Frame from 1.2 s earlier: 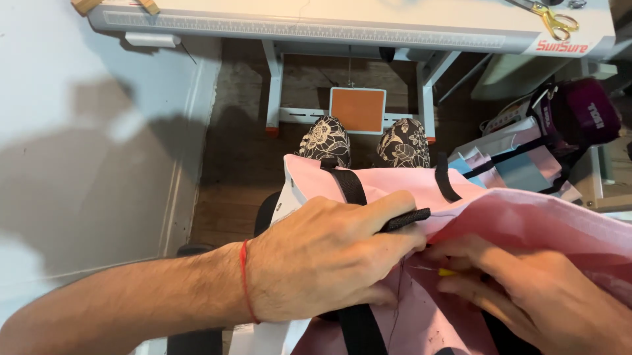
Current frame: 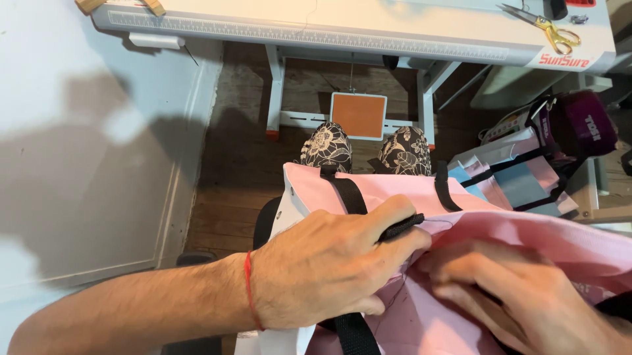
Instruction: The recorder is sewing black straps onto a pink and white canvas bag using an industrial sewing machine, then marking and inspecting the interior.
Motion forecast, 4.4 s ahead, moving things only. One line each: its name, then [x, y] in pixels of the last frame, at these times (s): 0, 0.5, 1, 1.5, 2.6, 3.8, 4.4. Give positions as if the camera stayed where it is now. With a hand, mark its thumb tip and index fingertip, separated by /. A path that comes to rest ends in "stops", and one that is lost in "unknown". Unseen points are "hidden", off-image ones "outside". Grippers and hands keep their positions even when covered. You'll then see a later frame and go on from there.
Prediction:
pink and white canvas bag with black straps: [425, 256] [424, 265] [417, 262] [415, 265] [407, 260] [400, 257] [400, 265]
small yellow and black thread snips: [476, 290] [463, 299] [429, 286] [424, 289] hidden hidden hidden
left hand: [375, 318]/[416, 245] [383, 303]/[418, 255] [383, 300]/[420, 245] [378, 302]/[412, 249] [377, 282]/[403, 243] [372, 307]/[395, 241] [371, 326]/[403, 253]
right hand: [456, 303]/[444, 286] [454, 342]/[447, 321] [462, 314]/[437, 282] [457, 321]/[429, 291] [457, 341]/[435, 320] [446, 327]/[419, 298] [450, 321]/[427, 294]

